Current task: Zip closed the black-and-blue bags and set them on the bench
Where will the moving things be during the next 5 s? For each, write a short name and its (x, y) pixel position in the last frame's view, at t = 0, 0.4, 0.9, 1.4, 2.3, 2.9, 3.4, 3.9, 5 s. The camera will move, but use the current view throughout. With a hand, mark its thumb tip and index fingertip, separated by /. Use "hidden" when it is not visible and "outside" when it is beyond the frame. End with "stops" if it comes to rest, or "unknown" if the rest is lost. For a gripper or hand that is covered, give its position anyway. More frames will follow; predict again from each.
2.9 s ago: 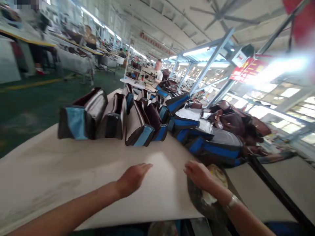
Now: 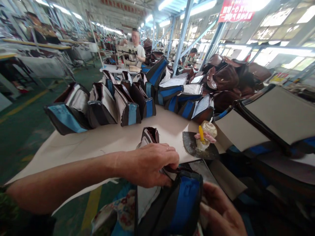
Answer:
black-and-blue bag: (168, 193) (172, 199) (179, 195) (177, 198) (176, 200) (174, 202) (178, 213) (198, 235) hidden
left hand: (170, 186)/(172, 175) (175, 193)/(181, 187) (186, 188)/(183, 183) (181, 186)/(183, 184) (182, 187)/(182, 189) (179, 185)/(181, 193) (188, 201)/(176, 201) (181, 188)/(182, 199) (160, 187)/(161, 185)

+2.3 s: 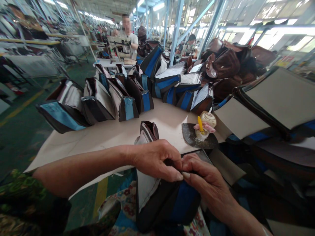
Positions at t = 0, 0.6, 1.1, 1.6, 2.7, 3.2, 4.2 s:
black-and-blue bag: (165, 190) (163, 192) (165, 197) (173, 201) (136, 196) (141, 195) (143, 187)
left hand: (177, 176)/(177, 179) (174, 175)/(176, 182) (183, 190)/(172, 190) (175, 178)/(175, 188) (152, 178)/(154, 176) (152, 171)/(153, 175) (149, 158)/(151, 164)
right hand: (184, 174)/(184, 181) (190, 181)/(182, 180) (191, 191)/(185, 191) (193, 180)/(196, 191) (159, 176)/(161, 169) (163, 170)/(167, 169) (168, 159)/(158, 159)

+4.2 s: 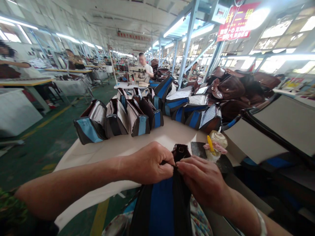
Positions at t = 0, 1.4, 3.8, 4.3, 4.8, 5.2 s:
black-and-blue bag: (163, 197) (166, 205) (147, 158) (150, 171) (155, 193) (168, 198)
left hand: (168, 171)/(169, 177) (184, 181)/(165, 186) (169, 128)/(168, 143) unknown
right hand: (185, 173)/(176, 172) (181, 179)/(185, 189) unknown

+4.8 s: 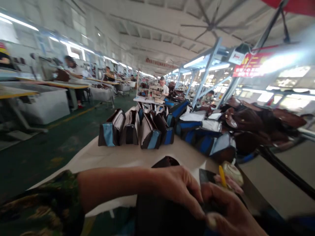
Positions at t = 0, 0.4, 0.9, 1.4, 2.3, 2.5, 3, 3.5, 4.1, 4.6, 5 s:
black-and-blue bag: (170, 210) (183, 219) (183, 220) (184, 223) (195, 234) (202, 227) (175, 217) (176, 222) (177, 222) (179, 220) (179, 220)
left hand: (203, 230)/(201, 212) (199, 209)/(200, 210) (196, 206)/(197, 210) (191, 203)/(193, 211) (209, 213)/(198, 216) (206, 198)/(196, 201) (186, 189)/(177, 190) (193, 209)/(185, 205) (193, 209)/(184, 205) (194, 209)/(187, 208) (193, 210)/(186, 206)

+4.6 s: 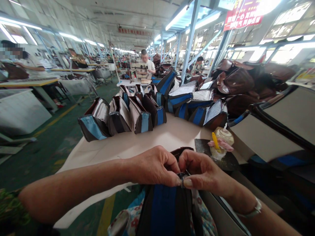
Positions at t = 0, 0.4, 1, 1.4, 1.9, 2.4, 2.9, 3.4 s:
left hand: (181, 186)/(176, 184) (181, 185)/(175, 182) (179, 182)/(177, 183) (184, 184)/(179, 182) (181, 180)/(180, 179) (181, 180)/(180, 179) (173, 174)/(172, 179) (185, 181)/(168, 185)
right hand: (185, 188)/(183, 172) (183, 182)/(184, 172) (188, 189)/(186, 172) (186, 182)/(185, 171) (187, 179)/(187, 170) (187, 176)/(186, 170) (183, 173)/(186, 176) (193, 189)/(180, 187)

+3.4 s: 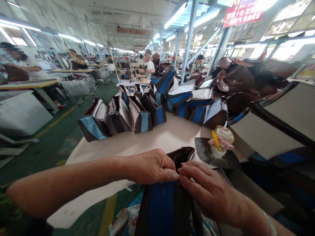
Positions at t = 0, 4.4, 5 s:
brown bag with patterned white lining: (216, 114) (230, 97) (189, 149)
right hand: (191, 187)/(178, 186) (239, 79)/(244, 78) (198, 134)/(198, 133)

